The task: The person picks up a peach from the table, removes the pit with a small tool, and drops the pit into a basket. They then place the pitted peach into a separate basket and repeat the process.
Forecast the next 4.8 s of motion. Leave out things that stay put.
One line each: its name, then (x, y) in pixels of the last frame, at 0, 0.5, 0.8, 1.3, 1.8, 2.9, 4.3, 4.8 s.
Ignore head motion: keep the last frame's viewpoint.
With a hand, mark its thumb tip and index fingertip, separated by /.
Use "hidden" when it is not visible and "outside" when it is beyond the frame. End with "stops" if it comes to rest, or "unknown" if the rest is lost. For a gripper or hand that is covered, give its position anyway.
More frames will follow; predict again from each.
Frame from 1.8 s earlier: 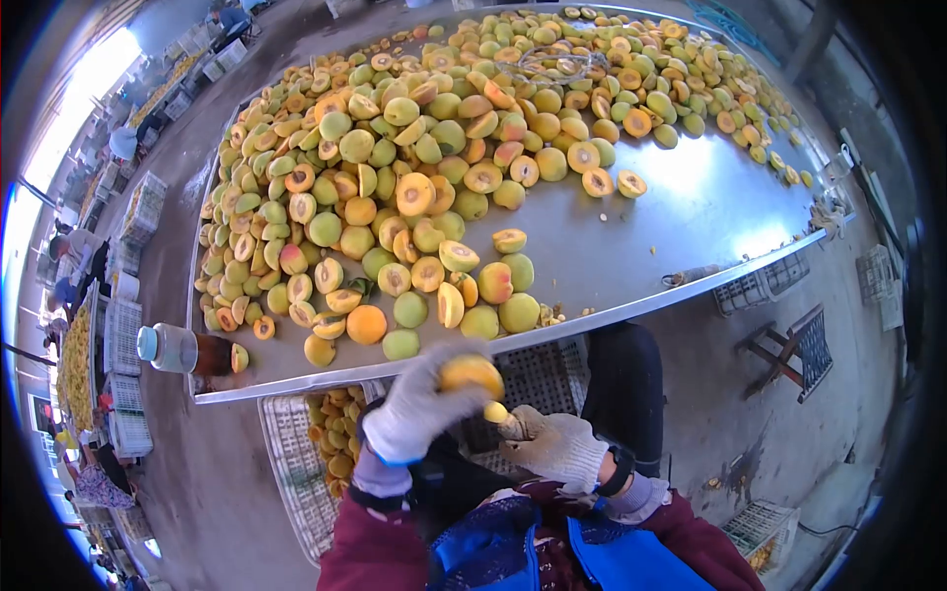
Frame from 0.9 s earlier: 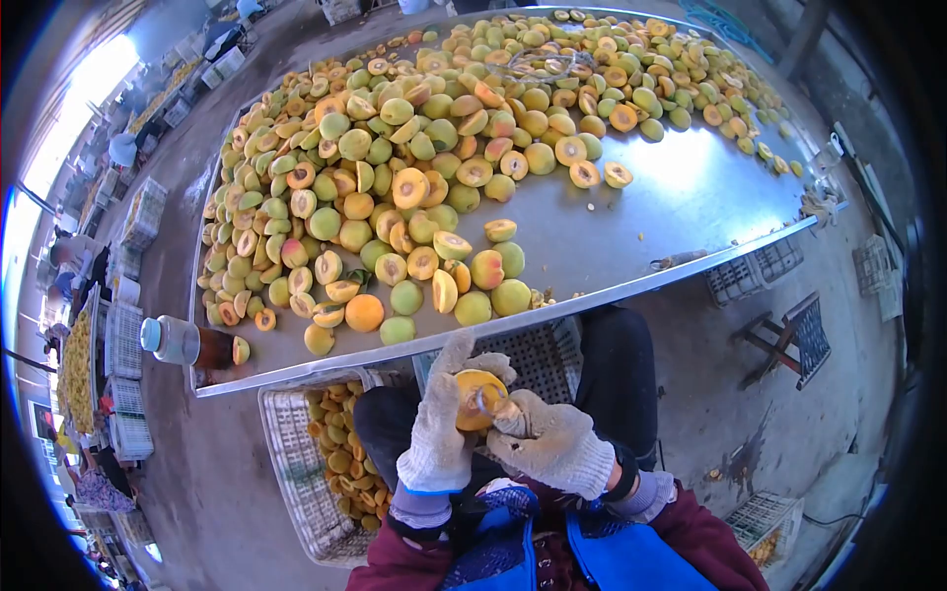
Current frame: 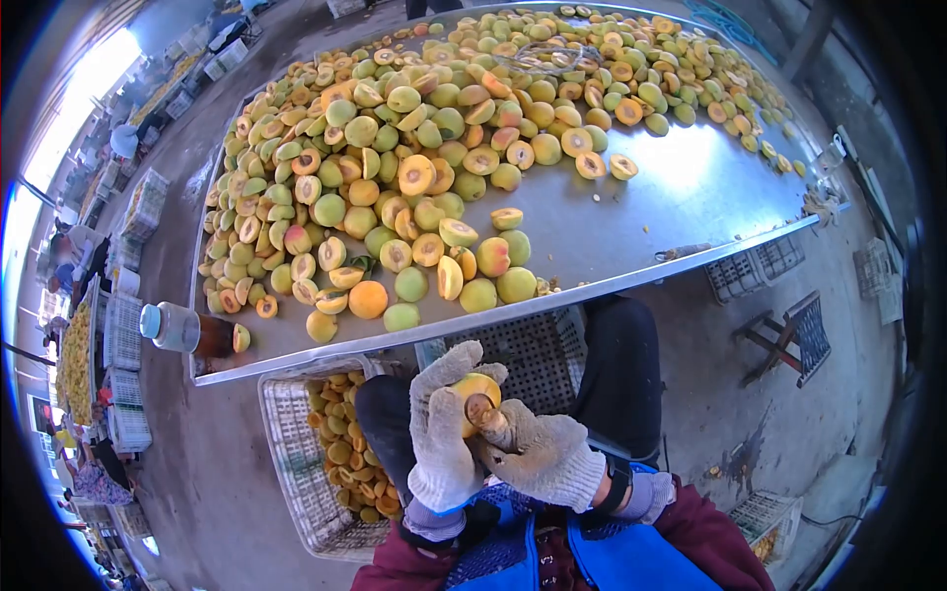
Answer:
metal loop pitting tool: (490, 420) (516, 444) (515, 436) (513, 401) (511, 387) (486, 415) (532, 383) (511, 373)
yellow peach half: (475, 399) (518, 412) (518, 409) (362, 396) hidden hidden hidden hidden
green peach half: (411, 284) (411, 284) (411, 284) (411, 284) (414, 265) (452, 381) (491, 381) (436, 351)
left hand: (441, 396)/(461, 360) (511, 403)/(514, 382) (490, 392)/(524, 374) (350, 374)/(358, 369) (419, 276)/(412, 256) (455, 371)/(445, 339) (459, 377)/(468, 332) (455, 360)/(443, 322)
right hand: (481, 452)/(501, 426) (508, 480)/(499, 489) (519, 472)/(500, 481) (509, 441)/(505, 448) (502, 419)/(508, 412) (482, 439)/(507, 417) (514, 402)/(510, 386) (499, 396)/(498, 385)

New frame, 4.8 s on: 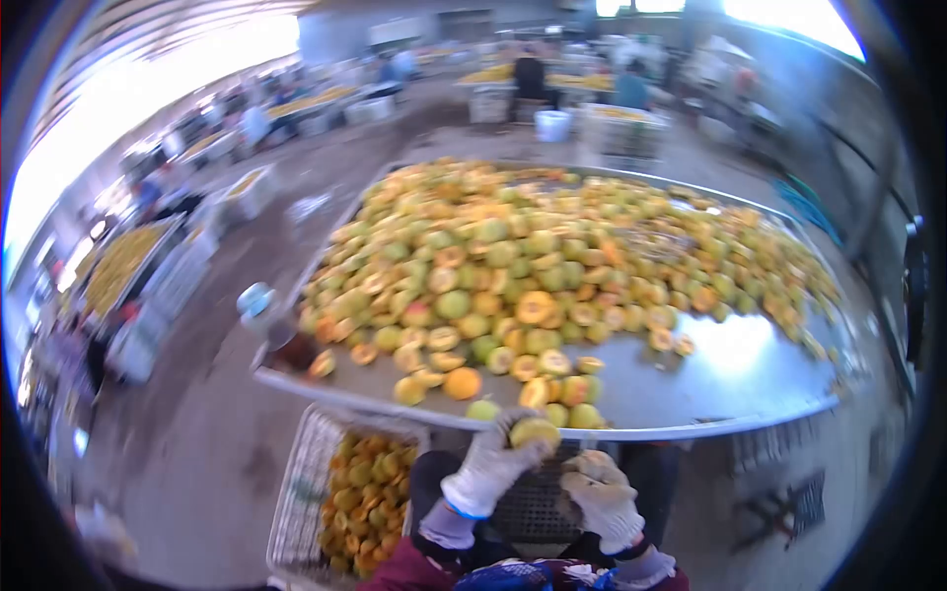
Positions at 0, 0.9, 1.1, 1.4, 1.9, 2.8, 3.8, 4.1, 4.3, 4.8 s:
metal loop pitting tool: (580, 465) (562, 471) (562, 475) (566, 483) (566, 486) (588, 507) (584, 510) (547, 537) (577, 497) (551, 487)
green peach half: (534, 436) (559, 443) (565, 453) (576, 452) (568, 464) (586, 482) (613, 484) (601, 481) (561, 469) hidden
left hand: (553, 443)/(547, 417) (534, 419)/(562, 416) (537, 436)/(563, 424) (561, 452)/(571, 435) (542, 439)/(573, 439) (608, 477)/(613, 458) (602, 473)/(612, 474) (600, 460)/(612, 468) (551, 441)/(562, 452) (514, 414)/(531, 387)
right hand: (566, 480)/(567, 472) (545, 492)/(562, 477) (544, 498)/(564, 483) (544, 504)/(555, 486) (544, 511)/(551, 497) (573, 529)/(558, 536) (590, 532)/(568, 549) (566, 573)/(558, 586) (566, 539)/(554, 546) (544, 518)/(547, 518)

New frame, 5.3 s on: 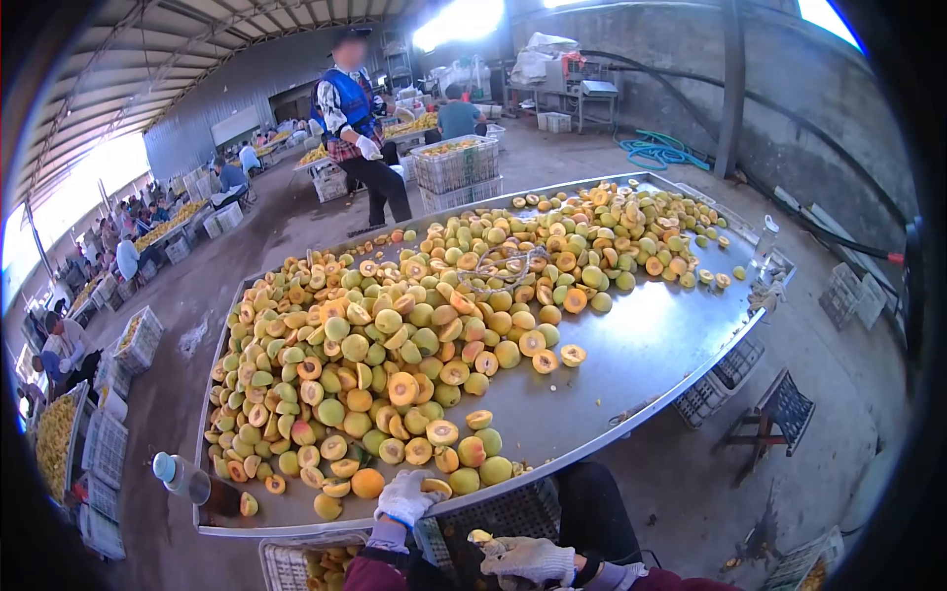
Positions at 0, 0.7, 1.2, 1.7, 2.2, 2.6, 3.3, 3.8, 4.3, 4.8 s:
metal loop pitting tool: (487, 544) (491, 544) (494, 544) (489, 550) (495, 562) (501, 568) (498, 551) (480, 549) (492, 528) (482, 539)
yellow-orange peach half: (435, 488) (504, 512) (452, 525) (468, 536) (487, 538) (499, 542) (459, 521) hidden hidden hidden
yellow-green peach half: (419, 451) (419, 451) (419, 451) (419, 451) (419, 451) (419, 451) (419, 451) (419, 451) (429, 466) (452, 518)
left hand: (442, 496)/(426, 477) (512, 518)/(482, 498) (434, 518)/(442, 495) (433, 535)/(456, 509) (473, 532)/(476, 517) (479, 535)/(493, 522) (418, 498)/(455, 491) (388, 504)/(380, 488) (435, 475)/(417, 457) (429, 502)/(449, 492)
right hand: (490, 565)/(490, 566) (479, 566)/(479, 556) (483, 572)/(488, 551) (480, 571)/(496, 552) (485, 588)/outside (509, 589)/outside (498, 583)/(495, 587) (480, 571)/(484, 567) (486, 555)/(479, 545) (476, 563)/(485, 546)

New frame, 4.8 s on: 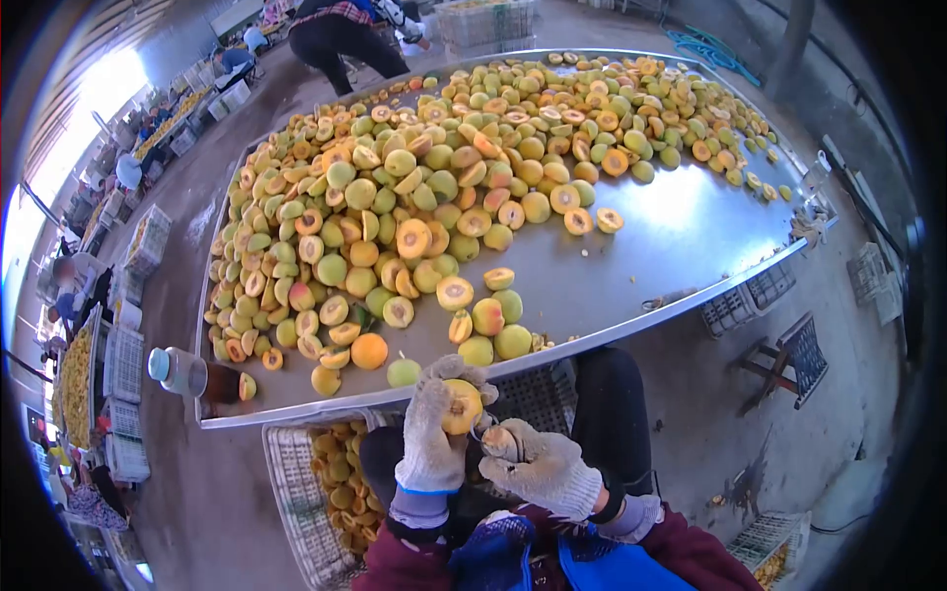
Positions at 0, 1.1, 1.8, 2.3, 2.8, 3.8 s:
metal loop pitting tool: (493, 434) (528, 484) (510, 455) (504, 445) (498, 450) (513, 491)
green peach half with stem: (404, 372) (404, 372) (404, 372) (439, 354) (483, 434) hidden
left hand: (433, 385)/(458, 370) (527, 447)/(531, 427) (360, 405)/(350, 402) (434, 350)/(435, 336) (443, 411)/(489, 401) (506, 447)/(511, 427)
right hand: (482, 466)/(495, 443) (516, 522)/(511, 526) (510, 489)/(514, 484) (500, 473)/(506, 460) (485, 476)/(500, 451) (498, 522)/(503, 526)

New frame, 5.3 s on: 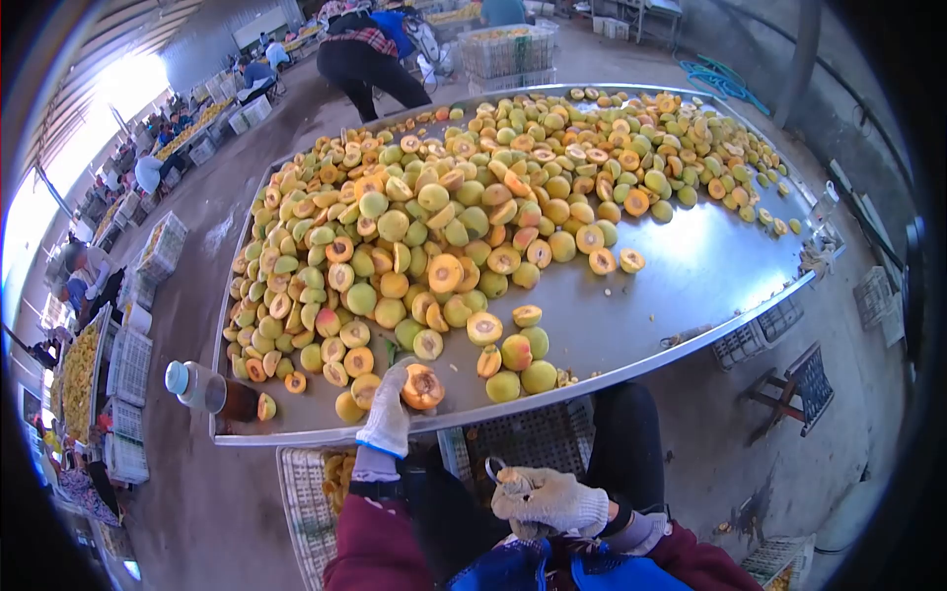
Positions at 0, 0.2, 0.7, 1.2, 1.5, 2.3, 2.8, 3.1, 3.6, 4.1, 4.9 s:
metal loop pitting tool: (505, 474) (501, 465) (512, 472) (528, 485) (529, 478) (522, 483) (570, 435) (528, 485) (524, 499) (533, 512) (549, 479)
orange peach half with brown center: (422, 387) (464, 439) (499, 461) (508, 455) (513, 452) (513, 469) (513, 487) (490, 471) (503, 482) (529, 484) (491, 459)
left hand: (406, 372)/(415, 360) (430, 418)/(464, 401) (482, 461)/(491, 429) (522, 448)/(519, 422) (525, 446)/(521, 420) (485, 433)/(522, 430) (516, 492)/(510, 448) (488, 476)/(488, 438) (492, 496)/(485, 449) (531, 503)/(519, 458) (499, 469)/(483, 427)
right hand: (496, 506)/(501, 503) (489, 495)/(496, 487) (502, 498)/(512, 480) (512, 513)/(513, 512) (516, 513)/(515, 511) (513, 510)/(523, 496) (543, 466)/(546, 450) (516, 505)/(529, 488) (504, 524)/(515, 509) (523, 549)/(525, 545) (541, 521)/(534, 506)

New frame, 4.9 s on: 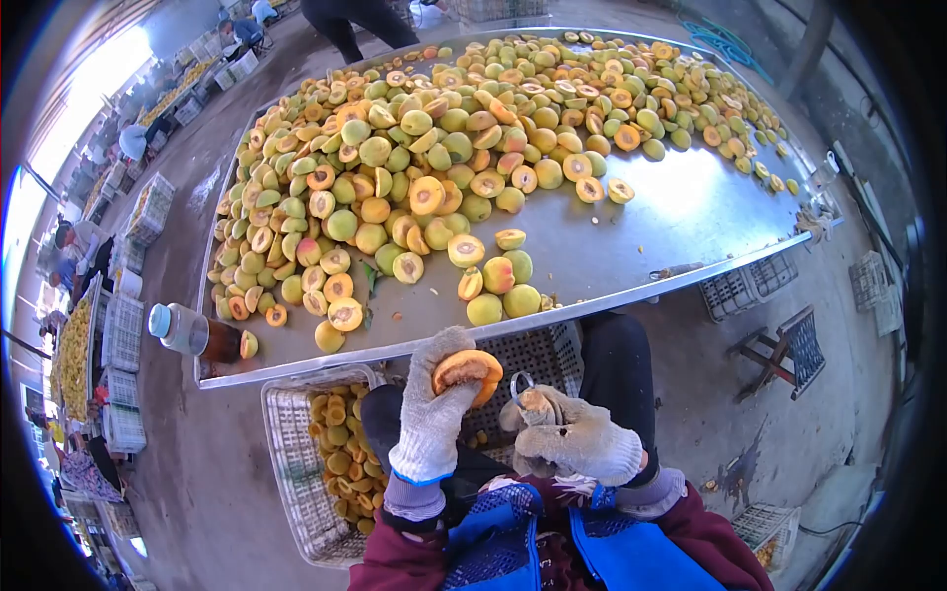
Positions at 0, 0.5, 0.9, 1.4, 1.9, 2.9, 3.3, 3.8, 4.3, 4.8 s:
metal loop pitting tool: (528, 397) (509, 407) (516, 398) (532, 384) (501, 398) (477, 405) (490, 392) (484, 390) (463, 398) (463, 412)
orange peach half with brown center: (466, 377) (478, 387) (483, 393) (461, 393) (462, 391) (426, 400) hidden hidden hidden hidden
golden peach half: (345, 313) (345, 313) (345, 313) (345, 313) (345, 313) (345, 313) (345, 313) (360, 314) (381, 368) (435, 401)
left hand: (475, 387)/(458, 340) (477, 396)/(458, 353) (481, 406)/(468, 358) (455, 403)/(440, 362) (456, 394)/(438, 364) (418, 404)/(414, 379) (315, 401)/(294, 387) (359, 315)/(345, 303) (380, 365)/(385, 333) (396, 385)/(432, 354)
right hand: (519, 446)/(512, 430) (507, 441)/(515, 400) (515, 419)/(535, 402) (533, 401)/(550, 391) (505, 418)/(516, 397) (469, 433)/(476, 399) (487, 419)/(491, 396) (476, 415)/(474, 398) (460, 440)/(461, 413) (449, 445)/(475, 422)

